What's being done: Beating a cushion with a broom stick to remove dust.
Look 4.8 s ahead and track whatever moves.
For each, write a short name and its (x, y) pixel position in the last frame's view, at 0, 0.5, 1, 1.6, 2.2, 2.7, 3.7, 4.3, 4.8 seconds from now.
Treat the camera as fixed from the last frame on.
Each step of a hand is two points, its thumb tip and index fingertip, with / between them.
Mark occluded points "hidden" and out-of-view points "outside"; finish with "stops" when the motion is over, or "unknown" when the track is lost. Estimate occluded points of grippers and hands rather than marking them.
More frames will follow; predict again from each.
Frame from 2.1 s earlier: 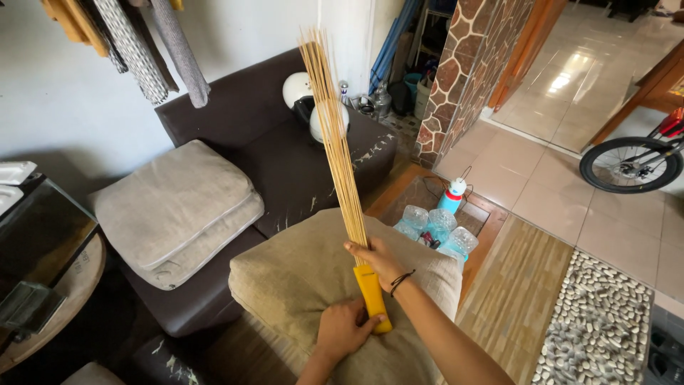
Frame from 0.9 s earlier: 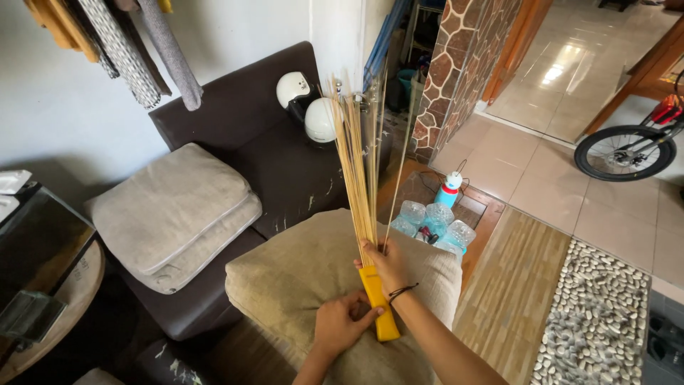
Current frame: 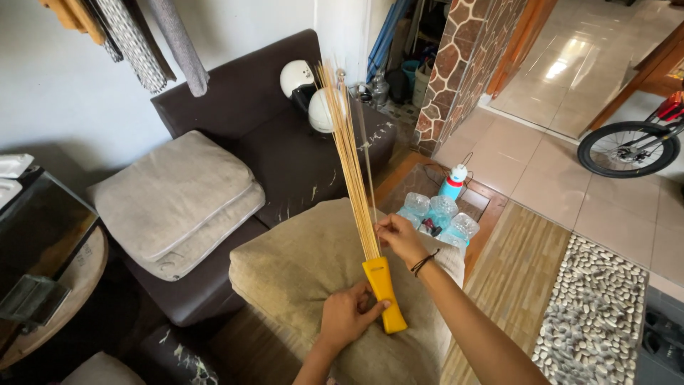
stick broom with yellow handle: (357, 201) (355, 197) (352, 198) (364, 203) (358, 206) (354, 204) (378, 202) (441, 240) (440, 236)
right hand: (377, 229)/(377, 230) (382, 238)/(377, 239) (376, 246)/(378, 250) (377, 231)/(382, 236) (578, 283)/(527, 253) outside/(615, 291) (380, 254)/(381, 238) (467, 258)/(442, 236) (466, 254)/(448, 234)

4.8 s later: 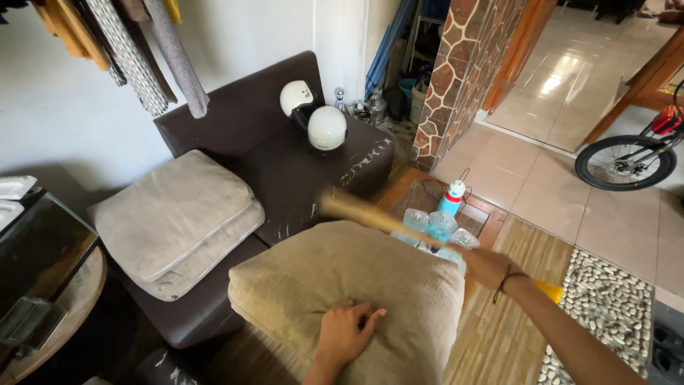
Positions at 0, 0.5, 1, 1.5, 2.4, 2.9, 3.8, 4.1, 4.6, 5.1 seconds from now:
stick broom with yellow handle: (440, 245) (451, 246) (461, 251) (457, 252) (429, 256) (404, 259) (400, 188) (453, 269) (447, 273) (447, 250)
left hand: (382, 312)/(366, 322) (380, 308)/(365, 317) (379, 306)/(366, 316) (376, 304)/(363, 312) (376, 304)/(367, 310) (375, 303)/(367, 306) (375, 303)/(366, 308) (374, 302)/(365, 308) (371, 300)/(365, 302) (369, 299)/(363, 301)
right hand: (466, 262)/(449, 242) (473, 258)/(456, 242) (480, 258)/(480, 259) (488, 269)/(473, 252) (482, 278)/(452, 259) (445, 268)/(425, 252) (452, 254)/(444, 232) (488, 284)/(468, 263) (485, 298)/(463, 276) (471, 278)/(464, 269)

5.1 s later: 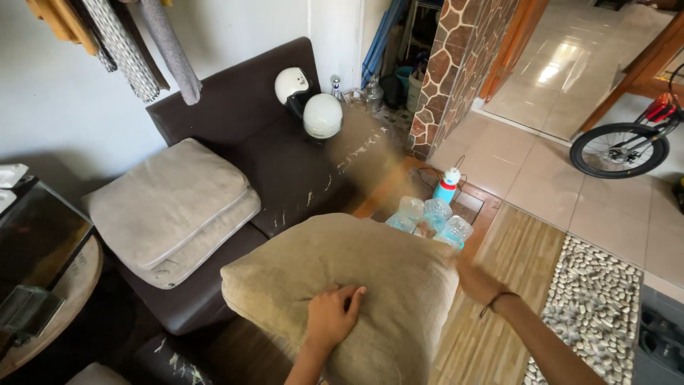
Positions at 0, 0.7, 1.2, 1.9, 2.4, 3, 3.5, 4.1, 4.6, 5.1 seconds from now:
stick broom with yellow handle: (440, 241) (439, 269) (445, 277) (459, 266) (430, 260) (424, 252) (373, 221) (394, 271) (340, 218) (394, 258)
left hand: (363, 290)/(357, 293) (358, 289)/(353, 294) (357, 287)/(353, 290) (360, 288)/(354, 292) (362, 286)/(356, 292) (359, 287)/(353, 292) (359, 287)/(353, 291) (361, 287)/(351, 295) (359, 288)/(351, 292) (361, 354)/(355, 321)
right hand: (464, 268)/(457, 259) (473, 295)/(460, 275) (475, 286)/(470, 274) (481, 275)/(466, 259) (448, 258)/(455, 266) (446, 255)/(448, 252) (434, 260)/(430, 246) (431, 274)/(415, 254) (422, 270)/(406, 245) (436, 290)/(422, 266)

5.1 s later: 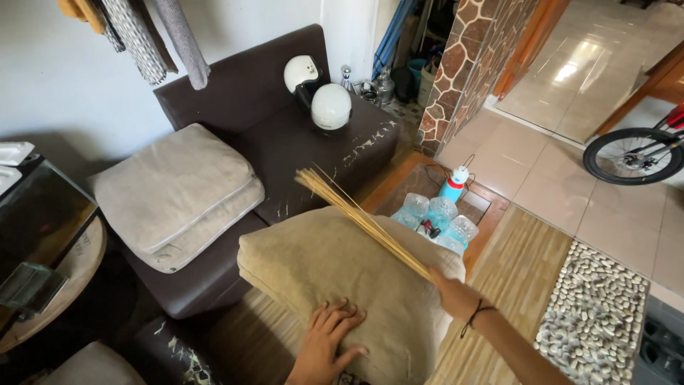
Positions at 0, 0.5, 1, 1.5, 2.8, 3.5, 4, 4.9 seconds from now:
stick broom with yellow handle: (404, 255) (374, 269) (373, 257) (443, 184) (362, 238) (367, 239) (414, 264) (424, 185)
left hand: (366, 348)/(363, 315) (322, 277)/(321, 281) (287, 255)/(264, 261) (312, 302)/(305, 316) unknown
right hand: (445, 290)/(432, 265) (418, 311)/(404, 283) (423, 311)/(412, 286) (479, 265)/(476, 248) (400, 289)/(397, 269) (409, 291)/(402, 268) (452, 298)/(446, 280) (454, 267)/(452, 249)

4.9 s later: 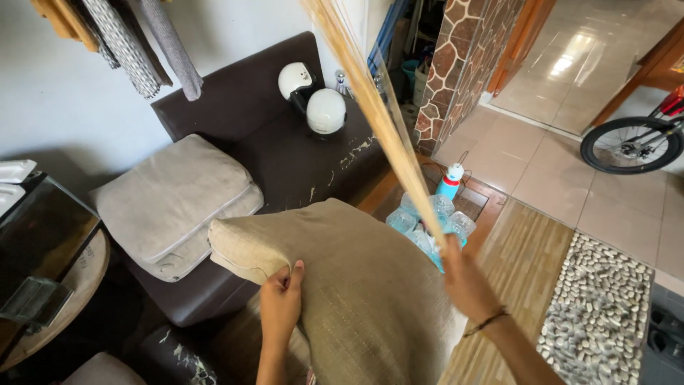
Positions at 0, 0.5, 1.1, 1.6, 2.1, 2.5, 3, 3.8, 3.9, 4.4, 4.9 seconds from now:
stick broom with yellow handle: (411, 182) (386, 191) (391, 172) (407, 176) (416, 232) (422, 273) (394, 261) (405, 214) (367, 179) (399, 219) (438, 251)
right hand: (444, 261)/(443, 243) (437, 258)/(435, 238) (428, 235)/(424, 220) (442, 242)/(441, 223) (450, 277)/(450, 261) (453, 302)/(440, 271) (436, 289)/(421, 267) (440, 230)/(427, 217) (431, 229)/(419, 210) (440, 241)/(423, 220) (452, 264)/(451, 251)

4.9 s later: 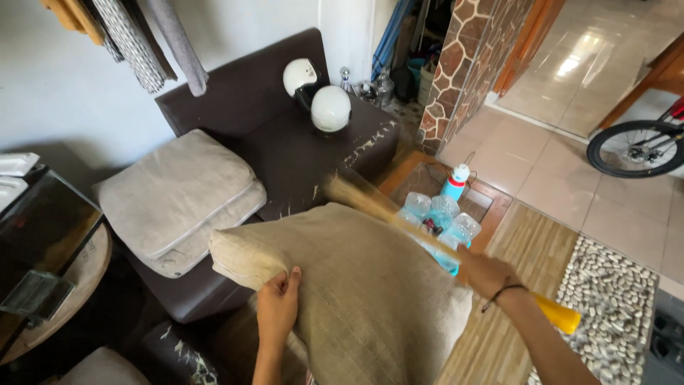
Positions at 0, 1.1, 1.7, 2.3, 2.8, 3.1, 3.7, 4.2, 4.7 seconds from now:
stick broom with yellow handle: (447, 252) (433, 275) (461, 286) (446, 258) (421, 244) (341, 177) (338, 197) (345, 236) (345, 242)
left hand: (298, 270)/(289, 298) (303, 265)/(293, 290) (301, 270)/(296, 294) (303, 271)/(295, 296) (300, 274)/(290, 300) (300, 270)/(294, 296) (301, 272)/(293, 298) (246, 234)/(211, 237) (254, 241)/(243, 262)
right hand: (462, 266)/(460, 253) (461, 321)/(452, 292) (477, 311)/(476, 292) (465, 280)/(463, 266) (439, 253)/(430, 240) (411, 240)/(400, 212) (393, 240)/(384, 215) (386, 265)/(378, 247) (385, 268)/(376, 252)

